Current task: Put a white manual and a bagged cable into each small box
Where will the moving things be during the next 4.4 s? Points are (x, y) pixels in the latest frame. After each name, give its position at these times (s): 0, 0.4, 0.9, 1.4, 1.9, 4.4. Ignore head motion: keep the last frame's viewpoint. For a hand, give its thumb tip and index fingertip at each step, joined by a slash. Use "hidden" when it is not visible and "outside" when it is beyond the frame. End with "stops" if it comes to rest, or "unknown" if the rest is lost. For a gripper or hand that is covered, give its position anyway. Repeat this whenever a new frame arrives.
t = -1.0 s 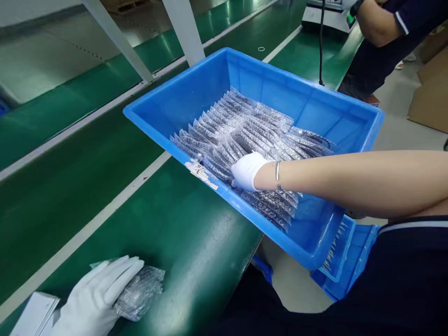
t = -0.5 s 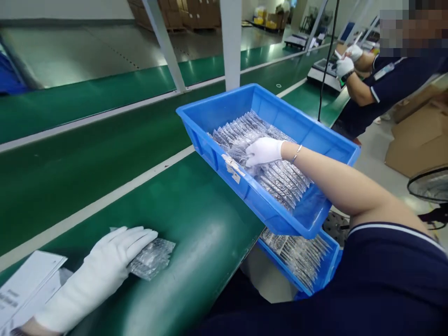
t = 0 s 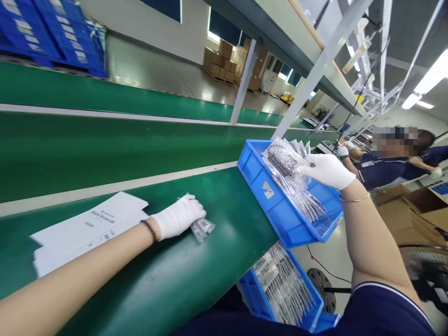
small bunch of bagged cables: (199, 226) (199, 226) (188, 222) (174, 220) stops
bunch of bagged cables: (286, 161) (214, 202) (212, 202) (200, 216) stops
bunch of bagged cables: hidden hidden hidden hidden (285, 182) (224, 145)
left hand: (192, 216)/(197, 222) (177, 225)/(184, 228) (176, 212)/(194, 203) (224, 198)/(223, 199) (225, 200)/(218, 201) (222, 202)/(213, 200)
right hand: (298, 167)/(309, 172) (218, 215)/(225, 217) (239, 191)/(235, 187) (219, 212)/(216, 208) (285, 189)/(298, 182) (228, 148)/(237, 144)

